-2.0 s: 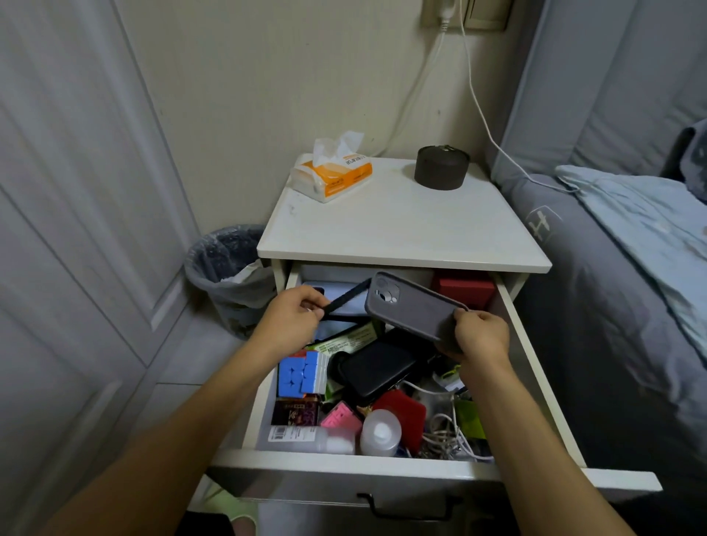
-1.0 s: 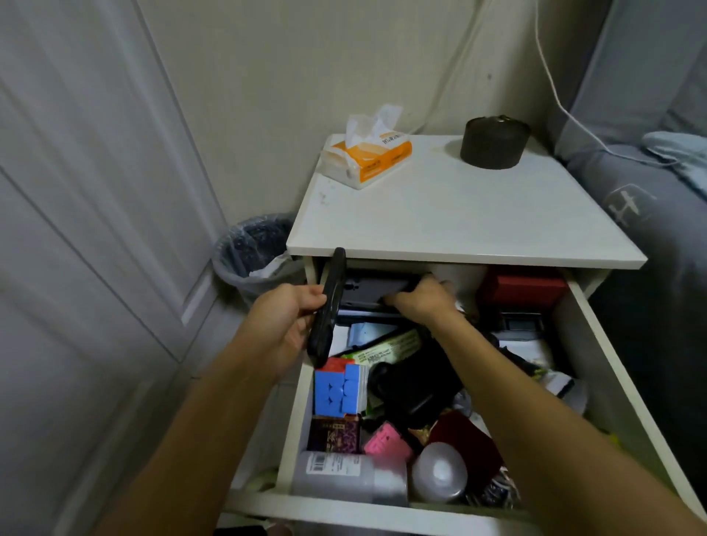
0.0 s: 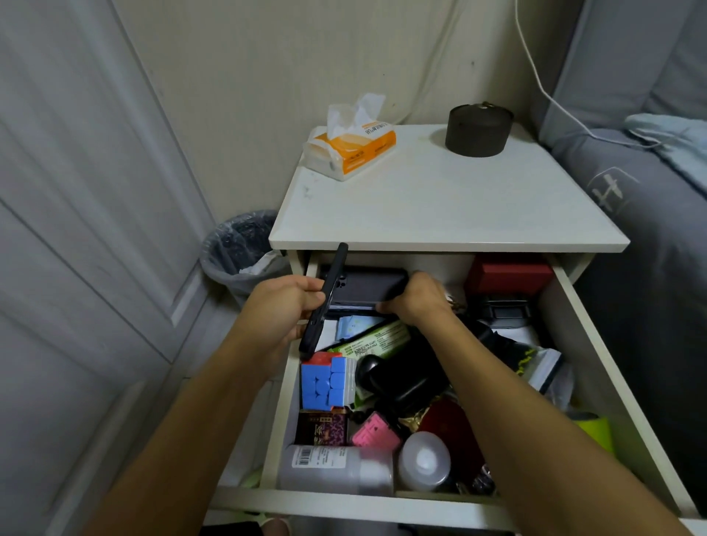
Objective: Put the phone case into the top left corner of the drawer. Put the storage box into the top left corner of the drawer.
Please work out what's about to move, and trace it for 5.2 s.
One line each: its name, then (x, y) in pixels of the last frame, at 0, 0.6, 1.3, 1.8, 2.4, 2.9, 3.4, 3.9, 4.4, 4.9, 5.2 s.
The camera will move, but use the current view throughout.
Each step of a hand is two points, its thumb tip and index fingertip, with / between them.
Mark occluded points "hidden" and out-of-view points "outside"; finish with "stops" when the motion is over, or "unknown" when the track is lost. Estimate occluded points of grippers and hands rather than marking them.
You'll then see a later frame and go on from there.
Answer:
black phone case with ring pattern: (325, 300) (368, 279) stops
black zippered storage box: (410, 378) (410, 378) (410, 378) (410, 378) (410, 378) (410, 378) (410, 378) (410, 378) (421, 381) (412, 341) (397, 329)
green and white packet: (373, 343) (373, 343) (373, 343) (373, 343) (389, 336) (402, 344) (375, 354) (392, 351) (381, 352) (380, 377) (380, 377)
Rubik's cube: (327, 382) (327, 382) (327, 382) (327, 382) (327, 382) (324, 398) (320, 415) (316, 409) stops
left hand: (317, 300)/(329, 290) (345, 302)/(363, 293) (332, 296)/(351, 277) (333, 306)/(340, 290) (397, 322)/(399, 313) (390, 355)/(392, 338) (345, 354)/(370, 338) (389, 323)/(407, 320) (376, 377)/(381, 339) (403, 329)/(395, 312) (380, 326)/(373, 306)
right hand: (379, 304)/(403, 291) (423, 282)/(414, 282) (394, 299)/(398, 282) (396, 300)/(406, 288) (419, 333)/(453, 346) (451, 356)/(455, 341) (436, 359)/(433, 352) (470, 338)/(453, 328) (452, 417)/(432, 375) (415, 387)/(408, 347) (410, 382)/(422, 354)

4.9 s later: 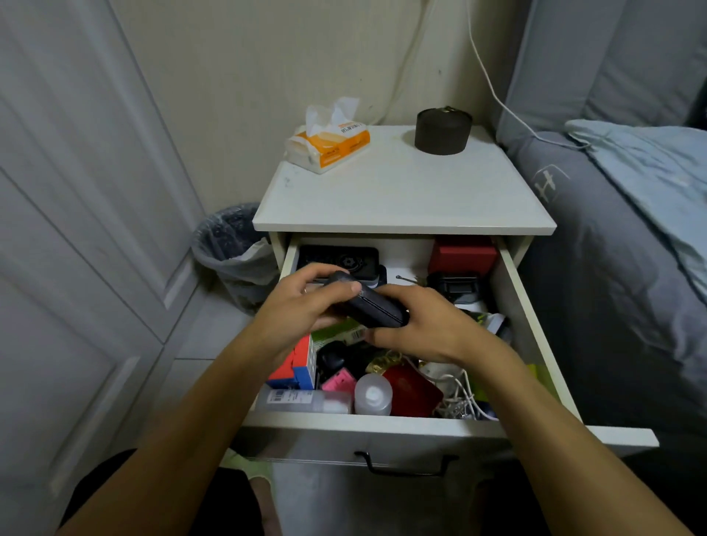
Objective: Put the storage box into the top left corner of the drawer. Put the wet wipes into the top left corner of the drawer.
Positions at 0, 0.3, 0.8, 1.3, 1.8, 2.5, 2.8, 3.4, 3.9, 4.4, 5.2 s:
black zippered storage box: (368, 303) (357, 293) (337, 309) (296, 268) (284, 267) (319, 285) (338, 291) (344, 296) (349, 299) (348, 298) (316, 304)
green and white packet: (340, 332) (340, 332) (330, 325) (322, 320) (320, 330) (342, 338) (345, 336) stops
light blue wet wipe packet: hidden hidden hidden hidden hidden (391, 302) (385, 296) hidden hidden hidden (355, 289)
left hand: (356, 287)/(352, 277) (337, 284)/(335, 273) (342, 329)/(341, 284) (301, 281)/(275, 254) (291, 280)/(265, 258) (322, 306)/(307, 262) (335, 311)/(331, 267) (335, 314)/(334, 273) (329, 317)/(338, 291) (322, 314)/(331, 290) (349, 272)/(349, 270)
right hand: (366, 335)/(364, 306) (363, 333)/(377, 313) (348, 337)/(361, 296) (333, 296)/(333, 294) (320, 323)/(323, 313) (343, 324)/(348, 333) (355, 310)/(366, 331) (377, 305)/(390, 312) (378, 306)/(401, 311) (378, 292)/(396, 310) (358, 280)/(352, 275)

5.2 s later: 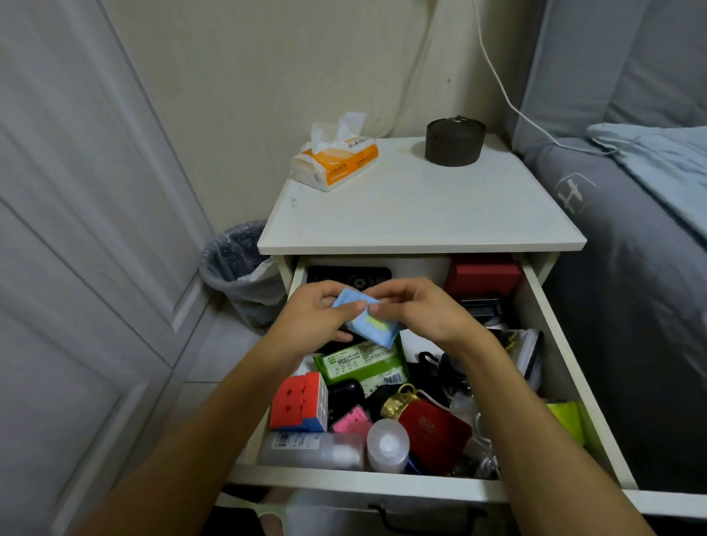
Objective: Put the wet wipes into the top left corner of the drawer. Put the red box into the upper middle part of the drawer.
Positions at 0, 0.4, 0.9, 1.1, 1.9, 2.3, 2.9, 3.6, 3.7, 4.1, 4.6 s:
green and white packet: (362, 365) (362, 365) (362, 365) (362, 365) (362, 365) (367, 349) (367, 369) stops
light blue wet wipe packet: (367, 316) (353, 310) (323, 325) (323, 323) (318, 325) (335, 322) stops
small dark plastic case: (482, 311) (482, 311) (482, 311) (482, 311) (482, 311) (482, 311) (482, 311) (482, 311) (482, 311) (464, 309) (469, 306)
left hand: (360, 300)/(360, 296) (316, 284)/(321, 298) (286, 309)/(276, 325) (286, 308)/(276, 327) (299, 311)/(293, 317) (319, 344)/(317, 347) (343, 330)/(345, 336) (346, 332)/(347, 338) (348, 330)/(349, 335) (399, 324)/(400, 330) (425, 305)/(430, 301)
right hand: (371, 308)/(363, 302) (370, 313)/(377, 319) (347, 316)/(352, 322) (351, 316)/(354, 322) (360, 323)/(367, 324) (342, 400)/(344, 383) (373, 308)/(391, 309) (375, 314)/(391, 321) (383, 305)/(399, 319) (478, 303)/(471, 291) (482, 313)/(484, 288)

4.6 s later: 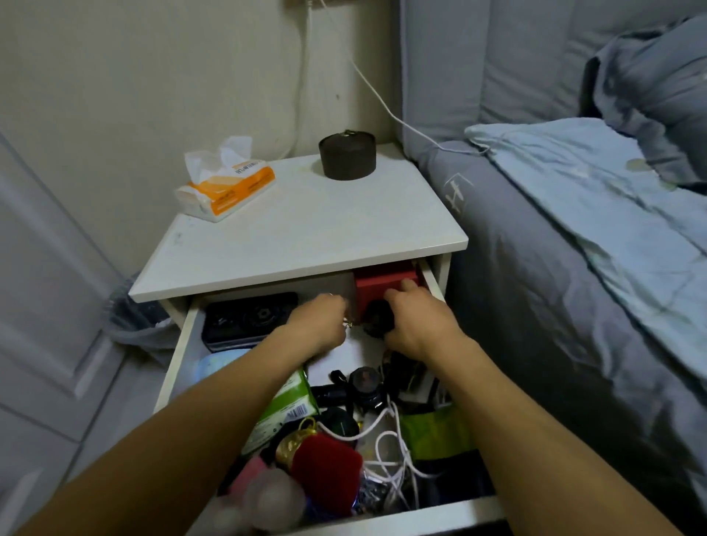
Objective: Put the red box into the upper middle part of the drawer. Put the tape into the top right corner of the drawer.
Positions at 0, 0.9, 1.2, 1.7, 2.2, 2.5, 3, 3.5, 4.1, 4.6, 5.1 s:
red square box: (386, 286) (390, 290) (386, 291) (375, 326) (354, 327) (349, 327) (337, 316) stops
small thin metal tool: (348, 324) (330, 327) (329, 325) (309, 320) (295, 306) (300, 305) (300, 312) hidden hidden hidden hidden
round black gadget with green markings: hidden hidden hidden hidden hidden hidden (448, 361) (448, 361) (448, 361) (429, 363) (409, 365)
left hand: (337, 325)/(344, 318) (337, 329)/(330, 331) (331, 330)/(328, 332) (309, 327)/(306, 324) (292, 315)/(291, 309) (296, 314)/(295, 309) (294, 321)/(292, 318) (298, 314)/(299, 323) (305, 294)/(303, 317) (318, 320)/(320, 326) (372, 393)/(376, 365)
right hand: (386, 325)/(388, 299) (392, 333)/(386, 298) (381, 323)/(375, 282) (378, 337)/(369, 298) (371, 350)/(363, 310) (370, 349)/(378, 315) (364, 332)/(371, 329) (368, 335)/(369, 333) (370, 334)/(371, 331) (370, 334)/(378, 317) (418, 392)/(413, 351)

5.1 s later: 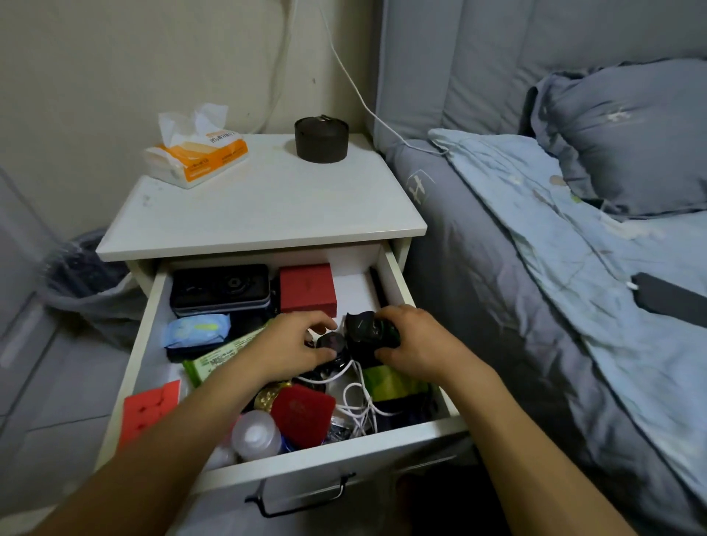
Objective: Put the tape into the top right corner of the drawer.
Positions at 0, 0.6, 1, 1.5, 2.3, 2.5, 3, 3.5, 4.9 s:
round black gadget with green markings: (370, 332) (359, 313) (279, 356) (297, 366) stops
yellow-green tape roll: (394, 380) (394, 380) (385, 378) (373, 335) (340, 315) (330, 315) (332, 301) (358, 279) (355, 288)
black wristwatch: hidden hidden hidden (377, 351) (345, 306) (342, 297) (382, 324) (393, 337) (372, 369)
left hand: (337, 353)/(342, 330) (339, 301)/(340, 292) (273, 329)/(286, 337) (348, 333)/(352, 304) (337, 277)/(337, 300) (326, 273)/(335, 286) (332, 282)/(324, 289) (355, 250)/(343, 277) (351, 303)/(341, 291)
right hand: (378, 352)/(374, 319) (349, 332)/(352, 289) (367, 369)/(371, 353) (380, 300)/(367, 304) (370, 291)/(369, 287) (363, 289)/(364, 283) (397, 301)/(399, 302) (404, 312)/(404, 308) (363, 359)/(359, 340)

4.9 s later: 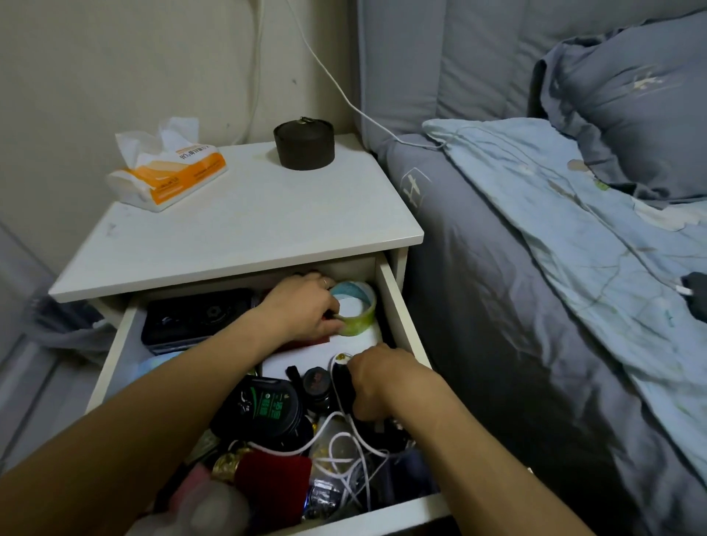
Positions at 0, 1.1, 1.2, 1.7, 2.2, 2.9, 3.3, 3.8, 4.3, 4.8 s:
small dark plastic case: hidden hidden hidden hidden hidden hidden hidden (348, 349) (302, 331) (333, 355)
black wristwatch: (370, 403) (357, 332) (348, 329) (351, 288) (358, 294) (351, 293) stops
left hand: (345, 325)/(335, 311) (349, 320)/(359, 326) (343, 309)/(349, 313) (343, 279)/(340, 273) (349, 280)/(343, 279) (339, 298)/(343, 297) (326, 361)/(328, 362) (333, 343)/(330, 334) (294, 321)/(284, 321) (281, 359)/(291, 350)
right hand: (358, 394)/(355, 369) (372, 310)/(372, 302) (364, 311)/(370, 297) (378, 303)/(375, 304) (382, 308)/(374, 309) (379, 343)/(357, 319) (362, 367)/(345, 352) (358, 337)/(347, 327) (367, 345)/(360, 330) (317, 362)/(312, 352)

